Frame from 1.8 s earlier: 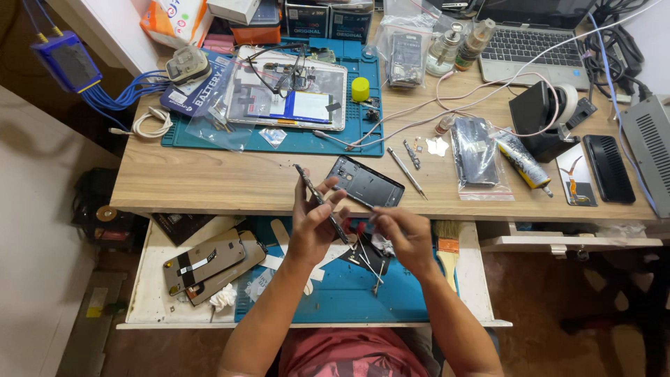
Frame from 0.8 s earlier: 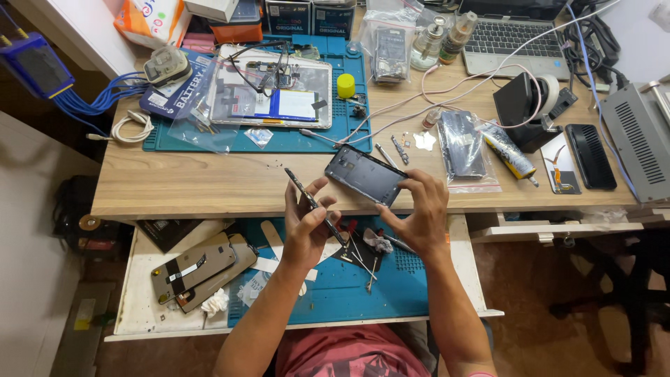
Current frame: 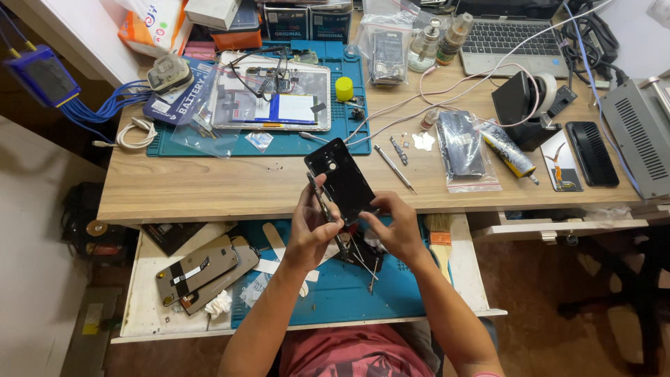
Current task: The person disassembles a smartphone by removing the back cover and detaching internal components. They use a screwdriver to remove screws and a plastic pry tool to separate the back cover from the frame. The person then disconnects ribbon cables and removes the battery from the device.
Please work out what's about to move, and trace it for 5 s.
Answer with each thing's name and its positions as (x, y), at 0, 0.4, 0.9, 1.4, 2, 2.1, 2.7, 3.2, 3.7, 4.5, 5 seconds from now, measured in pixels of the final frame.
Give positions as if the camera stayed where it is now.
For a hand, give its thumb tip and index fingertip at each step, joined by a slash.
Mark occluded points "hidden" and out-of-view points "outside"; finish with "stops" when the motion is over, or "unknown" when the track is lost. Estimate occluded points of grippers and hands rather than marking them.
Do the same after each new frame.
smartphone body with black screen and exposed internals: (327, 212) (333, 218) (334, 219) (334, 219) (342, 225) (342, 225) (333, 215) (331, 208) (304, 193) (331, 203) (334, 204)
dark phone back cover: (341, 179) (349, 186) (349, 186) (349, 187) (360, 192) (359, 192) (383, 178) (377, 178) (388, 170) stops
left hand: (338, 229)/(324, 178) (344, 238)/(332, 179) (342, 238)/(333, 178) (342, 239)/(333, 179) (350, 243)/(344, 183) (350, 244)/(342, 183) (357, 223)/(325, 191) (295, 196)/(319, 179) (281, 191)/(288, 180) (296, 194)/(316, 174) (293, 192)/(320, 173)
right hand: (362, 213)/(373, 202) (363, 217)/(369, 192) (361, 220)/(366, 190) (371, 217)/(365, 194) (354, 223)/(362, 187) (359, 222)/(363, 189) (387, 202)/(400, 170) (386, 201)/(396, 170) (388, 198)/(396, 172) (389, 201)/(396, 176) (385, 200)/(392, 176)

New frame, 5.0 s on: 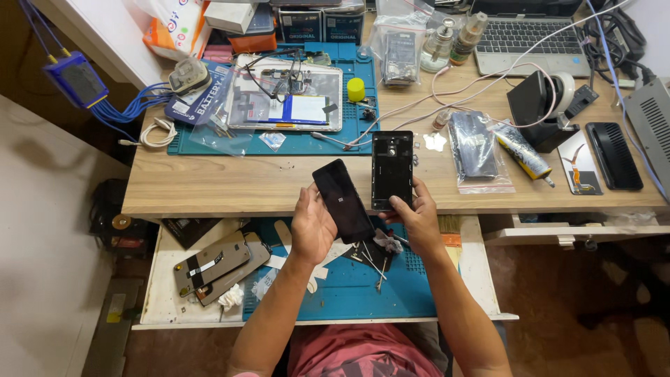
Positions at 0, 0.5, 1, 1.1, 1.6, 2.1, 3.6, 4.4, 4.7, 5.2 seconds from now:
smartphone body with black screen and exposed internals: (342, 201) (348, 203) (348, 204) (348, 204) (345, 205) (336, 210) (317, 212) stops
dark phone back cover: (393, 170) (393, 172) (391, 173) (392, 173) (391, 172) (391, 171) (374, 183) (370, 185) (371, 186) (375, 183)
left hand: (303, 188)/(329, 171) (307, 189)/(335, 173) (309, 189)/(336, 174) (309, 189)/(335, 174) (318, 191)/(337, 177) (344, 212)/(341, 181) (316, 222)/(328, 175) (318, 224)/(328, 175) stops
right hand: (394, 198)/(401, 175) (394, 201)/(401, 176) (396, 200)/(402, 174) (395, 200)/(401, 174) (393, 201)/(403, 170) (390, 199)/(397, 179) (383, 207)/(392, 199) (377, 207)/(397, 191) (376, 208)/(398, 189) (378, 206)/(404, 181)

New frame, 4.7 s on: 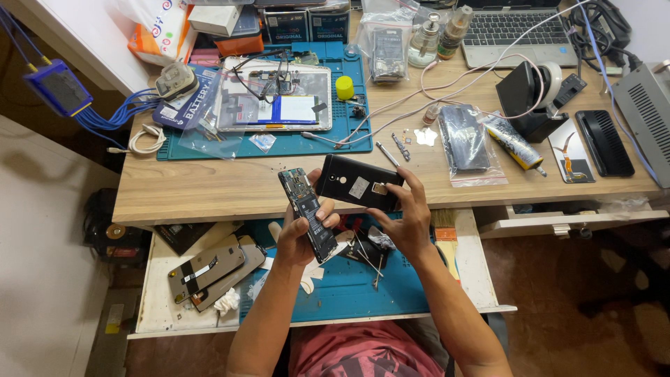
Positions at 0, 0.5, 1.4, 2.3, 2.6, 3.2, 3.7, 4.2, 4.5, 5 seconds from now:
smartphone body with black screen and exposed internals: (308, 215) (310, 214) (316, 200) (334, 205) (335, 204) (335, 205) (336, 208) (343, 213) (343, 209) (342, 206)
left hand: (307, 225)/(318, 176) (308, 226)/(321, 172) (342, 210)/(312, 183) (291, 192)/(322, 174) (293, 191)/(324, 174) (294, 191)/(324, 173) (326, 198)/(333, 180) (343, 211)/(342, 190) (318, 197)/(333, 177) (311, 194)/(330, 174)
right hand: (367, 205)/(388, 185) (369, 203)/(393, 176) (363, 208)/(378, 177) (359, 228)/(351, 215) (358, 233)/(351, 219) (358, 232)/(352, 221) (359, 236)/(352, 224) (362, 250)/(354, 230) (378, 220)/(357, 223) (376, 215)/(355, 217)

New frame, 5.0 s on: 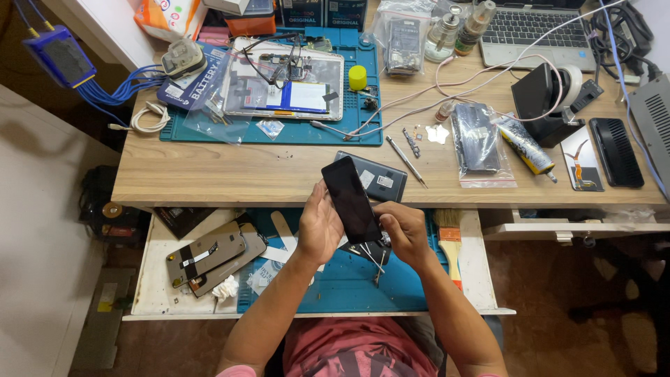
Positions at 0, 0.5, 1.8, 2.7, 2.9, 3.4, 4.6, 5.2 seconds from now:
smartphone body with black screen and exposed internals: (351, 200) (351, 201) (353, 210) (363, 225) (363, 225) (359, 226) (358, 229) (357, 231)
left hand: (320, 186)/(340, 166) (318, 185)/(338, 166) (368, 221)/(350, 180) (374, 240)/(371, 191) (373, 241)/(369, 192) (375, 246)/(366, 189) (372, 250)/(369, 192) (369, 253)/(369, 193)
right hand: (387, 211)/(365, 211) (385, 211)/(367, 209) (375, 233)/(365, 226) (378, 220)/(374, 220) (379, 222)/(373, 221) (378, 225)/(370, 224) (378, 231)/(369, 230) (377, 233)/(369, 234)

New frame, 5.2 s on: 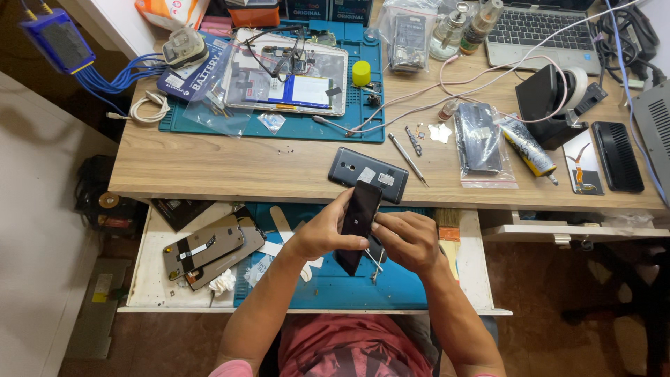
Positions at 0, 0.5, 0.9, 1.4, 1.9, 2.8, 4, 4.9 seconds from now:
smartphone body with black screen and exposed internals: (357, 227) (358, 227) (357, 228) (357, 228) (357, 233) (357, 234) (339, 209) (357, 197)
left hand: (369, 250)/(370, 189) (369, 249)/(371, 189) (369, 249)/(371, 190) (369, 249)/(371, 191) (368, 252)/(376, 195) (365, 253)/(377, 196) (361, 216)/(330, 175) (344, 219)/(340, 165)
right hand: (378, 229)/(369, 230) (378, 229)/(370, 231) (378, 230)/(369, 231) (378, 230)/(369, 232) (377, 236)/(367, 237) (378, 239)/(366, 239) (363, 239)/(369, 213) (382, 217)/(371, 188)

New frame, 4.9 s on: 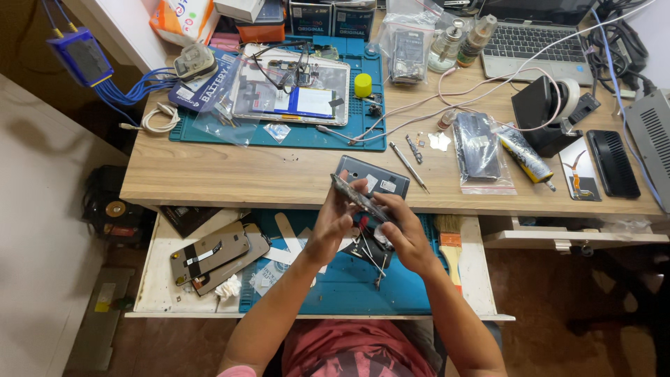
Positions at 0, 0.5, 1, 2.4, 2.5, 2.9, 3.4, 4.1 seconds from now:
smartphone body with black screen and exposed internals: (362, 201) (353, 211) (359, 205) (347, 216) (346, 216) (367, 203) stops
left hand: (350, 222)/(345, 171) (300, 192)/(343, 176) (294, 199)/(344, 167) (344, 198)/(337, 186) (340, 196)/(336, 186) (330, 192)/(342, 166) (325, 199)/(344, 167) (324, 204)/(343, 170)
right hand: (386, 221)/(376, 194) (356, 239)/(367, 199) (378, 229)/(374, 199) (376, 231)/(356, 216) (375, 232)/(356, 217) (371, 235)/(384, 194) (372, 231)/(386, 199) (374, 229)/(385, 201)

